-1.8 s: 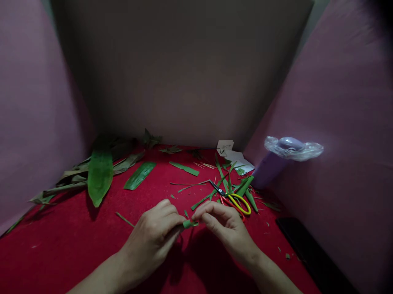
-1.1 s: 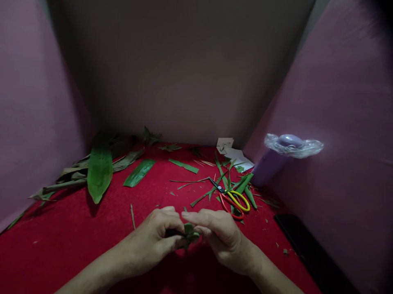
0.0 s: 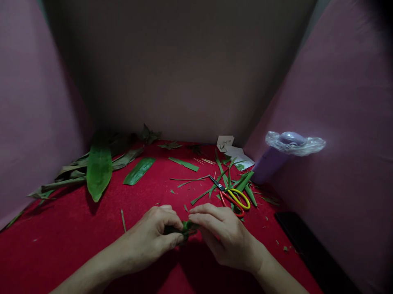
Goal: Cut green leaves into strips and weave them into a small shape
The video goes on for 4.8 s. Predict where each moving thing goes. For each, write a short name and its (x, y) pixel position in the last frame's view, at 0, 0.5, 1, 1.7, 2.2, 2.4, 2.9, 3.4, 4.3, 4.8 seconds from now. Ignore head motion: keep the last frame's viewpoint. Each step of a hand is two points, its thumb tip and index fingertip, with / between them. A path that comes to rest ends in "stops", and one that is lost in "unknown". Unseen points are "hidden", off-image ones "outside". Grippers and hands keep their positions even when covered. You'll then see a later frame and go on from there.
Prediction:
woven green leaf shape: (186, 229) (185, 225) (185, 223) (185, 217) (178, 207) (178, 205) (190, 220) (189, 226) (190, 226) (191, 231)
left hand: (183, 235)/(184, 245) (180, 232)/(182, 240) (179, 232)/(179, 240) (178, 219)/(180, 226) (179, 215)/(182, 207) (178, 213)/(183, 204) (183, 221)/(191, 220) (185, 224)/(191, 234) (188, 229)/(190, 237) (192, 233)/(193, 241)
right hand: (204, 227)/(189, 222) (203, 230)/(193, 222) (201, 226)/(190, 219) (205, 216)/(195, 211) (187, 230)/(188, 237) (189, 229)/(193, 236) (208, 215)/(198, 216) (202, 221)/(192, 224) (204, 222)/(198, 225) (200, 227)/(198, 225)

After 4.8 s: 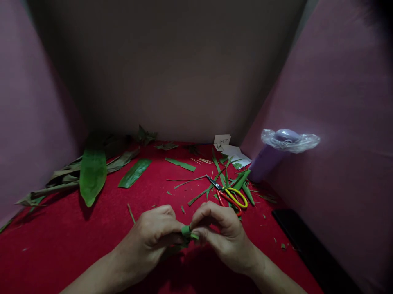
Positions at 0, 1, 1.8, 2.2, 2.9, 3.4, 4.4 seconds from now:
woven green leaf shape: (186, 234) (186, 230) (190, 237) (189, 236) (191, 244) (194, 249) (193, 246)
left hand: (187, 236)/(189, 245) (181, 230)/(191, 227) (182, 236)/(191, 242) (180, 238)/(188, 239) (180, 242)/(191, 243) (183, 246)/(193, 256) (180, 242)/(186, 254)
right hand: (195, 230)/(193, 228) (197, 221)/(199, 222) (192, 231)/(191, 220) (190, 226)/(196, 225) (191, 230)/(196, 227) (192, 235)/(192, 232) (197, 233)/(189, 234)

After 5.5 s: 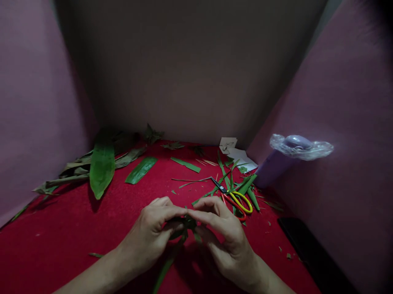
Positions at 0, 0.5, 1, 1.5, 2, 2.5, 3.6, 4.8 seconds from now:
woven green leaf shape: (187, 223) (182, 207) (180, 204) (177, 202) (182, 213) (188, 236) (190, 235) (187, 214)
left hand: (181, 221)/(193, 219) (180, 210)/(185, 204) (176, 209)/(180, 201) (170, 205)/(174, 191) (171, 220)/(181, 211) (167, 267)/(192, 250) (168, 252)/(181, 249) (179, 222)/(183, 210)

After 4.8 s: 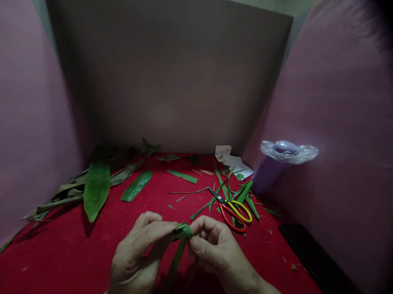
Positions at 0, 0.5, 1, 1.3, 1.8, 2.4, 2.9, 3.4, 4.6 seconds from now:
woven green leaf shape: (183, 232) (183, 230) (178, 225) (178, 225) (180, 229) (180, 232) (180, 231) (183, 232) (187, 247)
left hand: (176, 241)/(178, 228) (172, 240)/(178, 226) (173, 228)/(172, 216) (174, 227)/(174, 215) (178, 229)/(177, 216) (180, 231)/(179, 218) (178, 230)/(178, 218) (182, 231)/(182, 218) (170, 254)/(183, 249)
right hand: (191, 238)/(191, 238) (190, 239)/(189, 242) (190, 241)/(192, 248) (186, 246)/(193, 247) (187, 235)/(196, 251) (185, 245)/(197, 258) (186, 239)/(193, 249) (191, 238)/(197, 253) (197, 252)/(189, 251)

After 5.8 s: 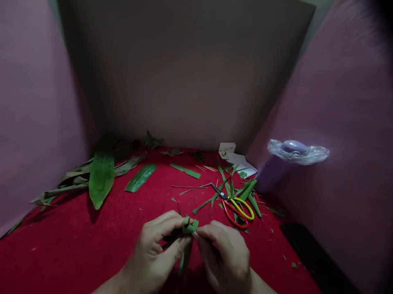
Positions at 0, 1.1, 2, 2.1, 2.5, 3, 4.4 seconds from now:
left hand: (189, 235)/(195, 238) (188, 232)/(192, 235) (182, 234)/(191, 222) (180, 232)/(188, 224) (181, 233)/(186, 231) (179, 235)/(186, 228) (180, 229)/(189, 224)
right hand: (201, 236)/(198, 240) (197, 235)/(192, 231) (195, 235)/(194, 228) (195, 234)/(197, 225) (200, 239)/(195, 234) (198, 237)/(190, 234) (187, 244)/(190, 241)

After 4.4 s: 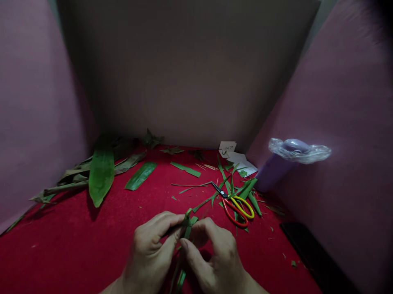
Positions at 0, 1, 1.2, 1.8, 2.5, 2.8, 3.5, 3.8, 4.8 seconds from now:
woven green leaf shape: (187, 224) (187, 222) (187, 220) (188, 219) (191, 222) (193, 231) (195, 235) (193, 232) (190, 227)
left hand: (180, 227)/(189, 222) (182, 227)/(188, 226) (180, 225)/(188, 223) (183, 224)/(186, 215) (180, 231)/(186, 223) (179, 247)/(192, 236) (177, 256)/(193, 241) (179, 264)/(192, 247) (184, 232)/(191, 222)
right hand: (187, 242)/(190, 239) (194, 240)/(191, 224) (196, 234)/(190, 229) (190, 236)/(188, 235) (195, 241)/(191, 246) (196, 247)/(194, 251) (199, 248)/(199, 251) (198, 245)/(204, 253) (198, 237)/(201, 247)

